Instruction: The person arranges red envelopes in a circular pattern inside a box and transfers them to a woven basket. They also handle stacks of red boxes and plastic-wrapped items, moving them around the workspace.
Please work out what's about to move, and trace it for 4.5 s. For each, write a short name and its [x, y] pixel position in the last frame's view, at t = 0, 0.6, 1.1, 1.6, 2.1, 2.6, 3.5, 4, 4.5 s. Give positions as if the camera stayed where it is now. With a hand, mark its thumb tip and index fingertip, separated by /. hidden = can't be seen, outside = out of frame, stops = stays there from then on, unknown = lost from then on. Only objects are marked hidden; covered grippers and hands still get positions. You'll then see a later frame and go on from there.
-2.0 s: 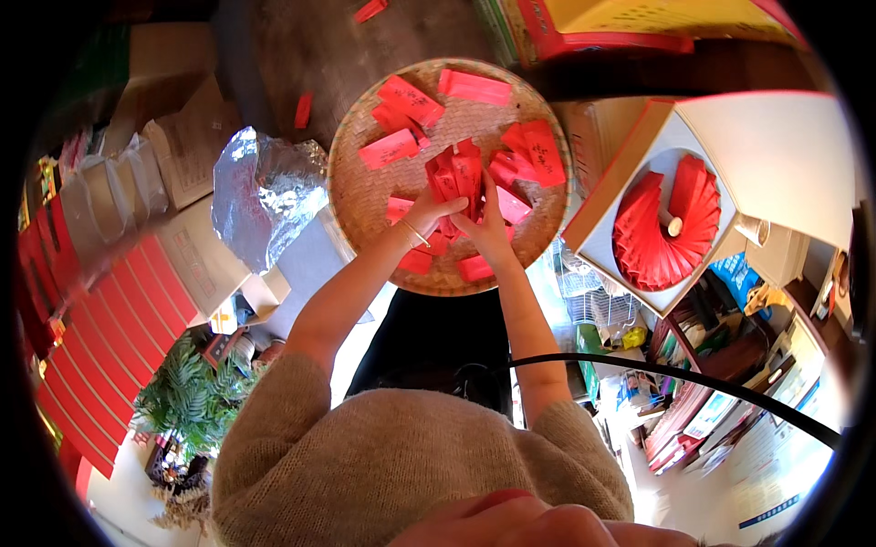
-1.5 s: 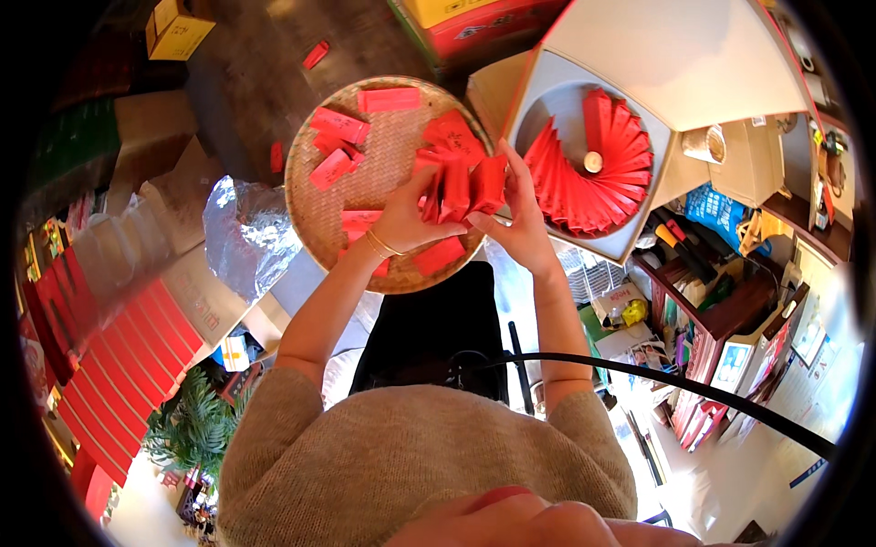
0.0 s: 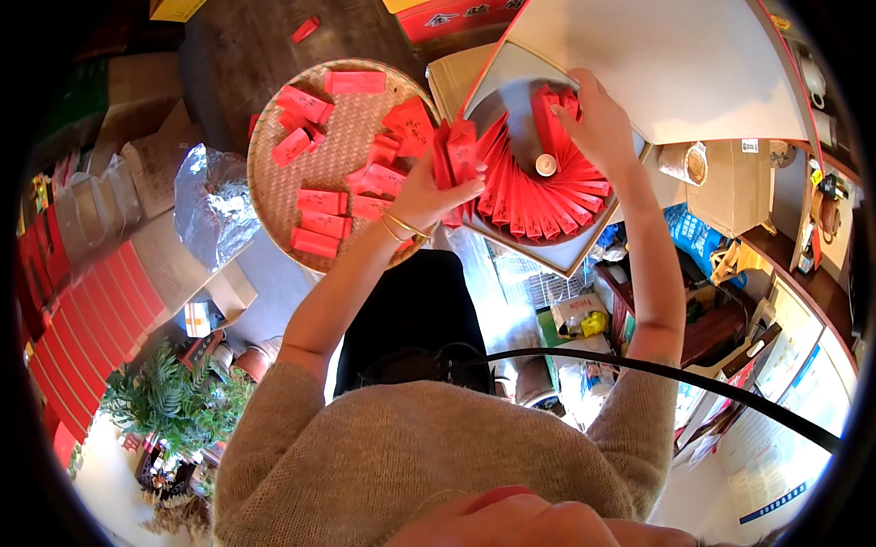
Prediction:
bunch of red packets: [456, 164] [496, 164] [465, 166] [454, 167] [457, 161] [475, 157] [510, 150] [549, 100] [523, 104]
left hand: [479, 190]/[468, 141] [514, 208]/[498, 151] [496, 187]/[482, 149] [483, 179]/[470, 145] [468, 145]/[477, 133] [490, 234]/[500, 161] [526, 182]/[515, 136] [505, 149]/[499, 109] [510, 139]/[512, 113]
right hand: [560, 112]/[571, 78] [518, 197]/[528, 132] [572, 106]/[567, 52] [548, 103]/[536, 75] [527, 110]/[530, 72] [503, 231]/[475, 203] [532, 171]/[520, 133] [542, 102]/[554, 70] [521, 109]/[518, 80]

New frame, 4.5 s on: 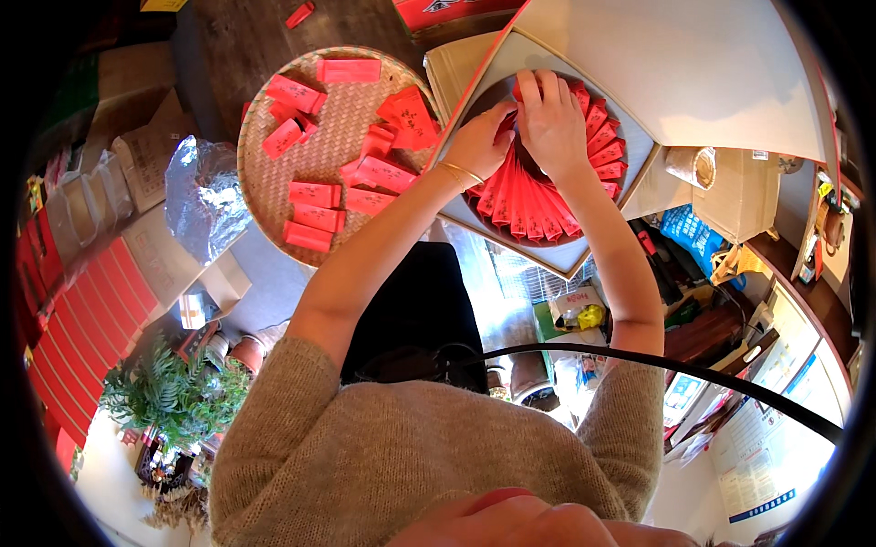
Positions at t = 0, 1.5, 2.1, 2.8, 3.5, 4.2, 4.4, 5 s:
red packet: [348, 70] [348, 70] [348, 70] [341, 74] [324, 173] [577, 252] [590, 248] [596, 196]
red packet: [296, 94] [296, 94] [296, 94] [275, 149] [278, 167] [470, 96] [482, 96] [508, 159]
left hand: [512, 135]/[515, 107] [500, 165]/[506, 127] [312, 183]/[292, 173] [286, 171]/[274, 152] [310, 194]/[312, 139] [462, 88]/[448, 80] [480, 86]/[461, 80] [530, 169]/[513, 138]
right hand: [525, 104]/[522, 73] [520, 137]/[551, 92] [329, 145]/[337, 111] [350, 92]/[350, 62] [324, 203]/[336, 162] [543, 262]/[583, 234] [562, 257]/[610, 235] [531, 199]/[550, 148]

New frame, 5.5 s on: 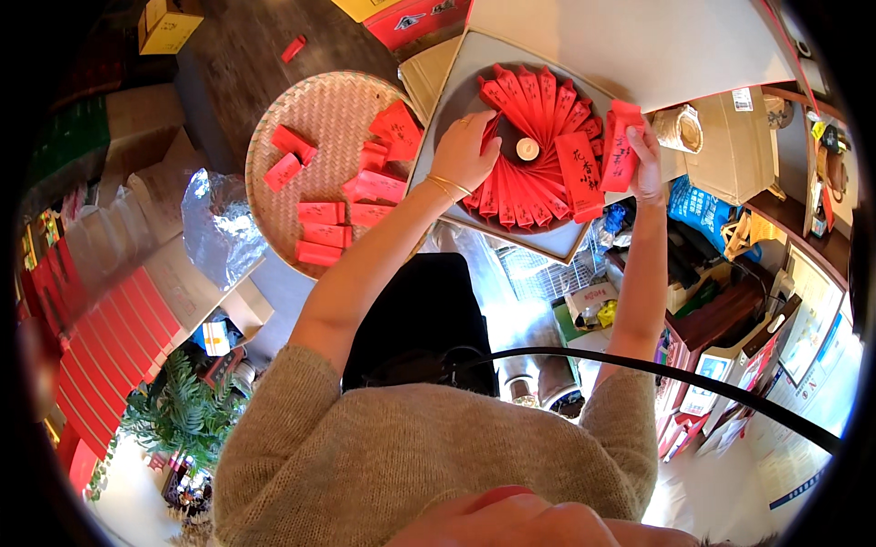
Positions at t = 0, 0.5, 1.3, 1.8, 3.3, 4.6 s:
red packet: [579, 175] [579, 175] hidden hidden [489, 116] [482, 120]
red packet: [620, 145] [629, 150] [470, 98] [467, 102] hidden hidden
left hand: [496, 143]/[491, 115] [522, 178]/[520, 135] [525, 184]/[520, 141] [515, 194]/[512, 149] [479, 146]/[467, 121] [445, 117]/[440, 115]
right hand: [628, 127]/[622, 107] [646, 134]/[637, 116] [475, 113]/[466, 91] [463, 117]/[454, 80] [496, 175]/[497, 143] [552, 206]/[559, 181]

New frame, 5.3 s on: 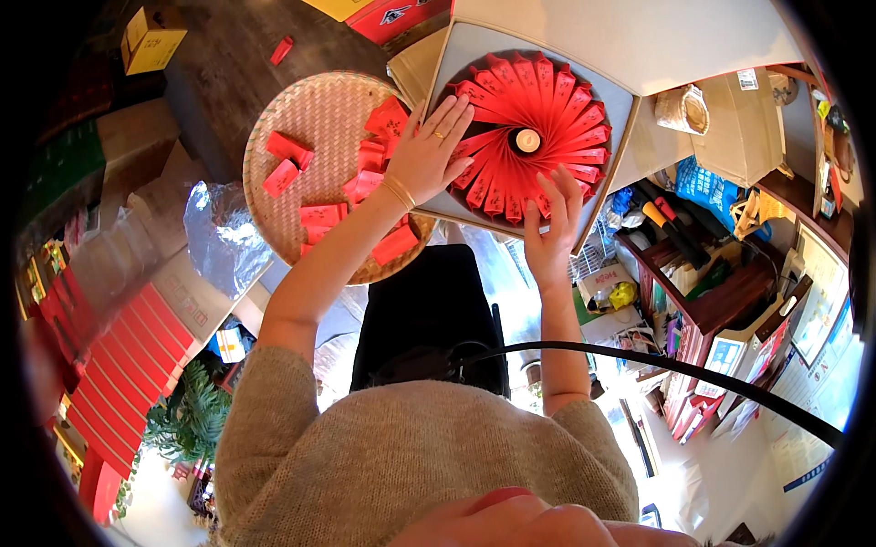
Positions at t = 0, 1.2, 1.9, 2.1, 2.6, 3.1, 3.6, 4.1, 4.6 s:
left hand: [466, 156]/[472, 108] [461, 130]/[476, 103] [459, 205]/[480, 177] [465, 217]/[489, 190] [470, 201]/[476, 161] [490, 208]/[496, 164] stops
right hand: [538, 203]/[542, 178] [531, 234]/[536, 212] [532, 234]/[537, 211] [531, 235]/[536, 213] [510, 233]/[518, 210] [529, 228]/[549, 205] [560, 214]/[580, 193] [574, 185]/[595, 164] [577, 151]/[600, 130]

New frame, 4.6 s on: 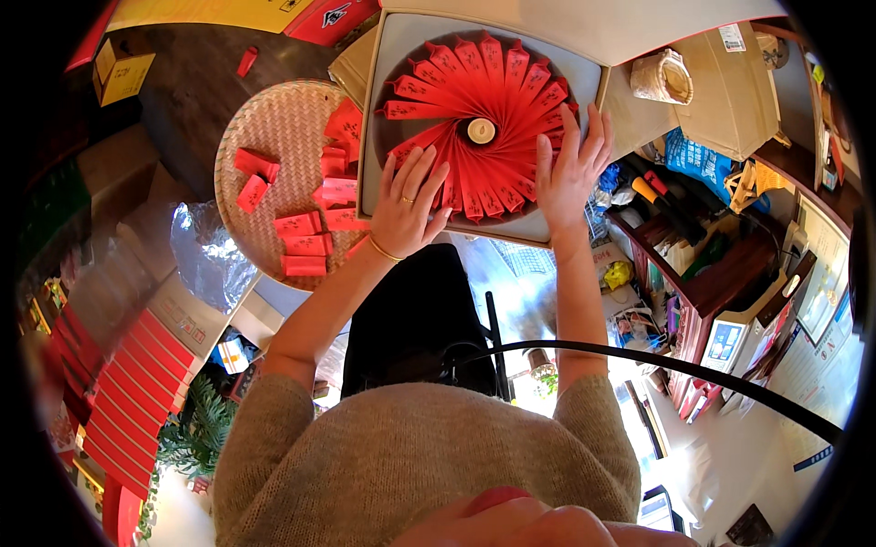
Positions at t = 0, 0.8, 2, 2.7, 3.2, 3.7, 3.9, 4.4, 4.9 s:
red packet: hidden hidden [352, 128] [352, 128] [360, 124] [294, 233] [307, 193] [419, 128] [426, 126]
right hand: [538, 135]/[563, 109] [495, 95]/[510, 61] [424, 117]/[414, 84] [327, 198]/[317, 167] [365, 146]/[373, 114] [307, 248]/[308, 214] [370, 259]/[376, 217] [464, 298]/[474, 260] [510, 271]/[522, 244]

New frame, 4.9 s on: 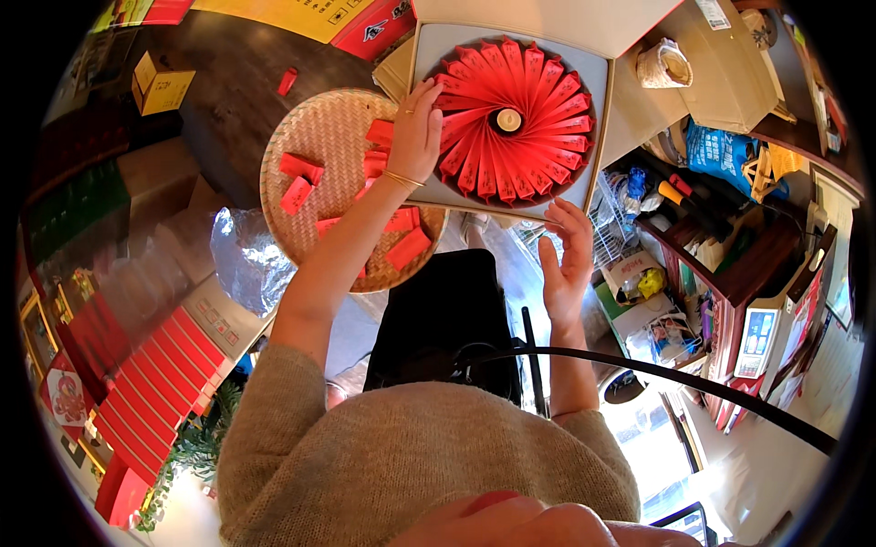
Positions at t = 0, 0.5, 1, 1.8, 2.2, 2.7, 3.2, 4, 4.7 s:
red gift box with hinged lid: [508, 120] [508, 120] [508, 120] [508, 120] [508, 120] [508, 120] [508, 119] [500, 148] [286, 399]
left hand: [441, 111]/[443, 86] [435, 111]/[426, 97] [422, 132]/[422, 126] unknown
right hand: [543, 240]/[552, 212] [567, 197]/[584, 173] [562, 192]/[590, 168] [564, 190]/[594, 166] [693, 27]/[722, 26] [686, 149]/[659, 147] [549, 220]/[592, 178] [616, 229]/[594, 207] [274, 376]/[279, 367]

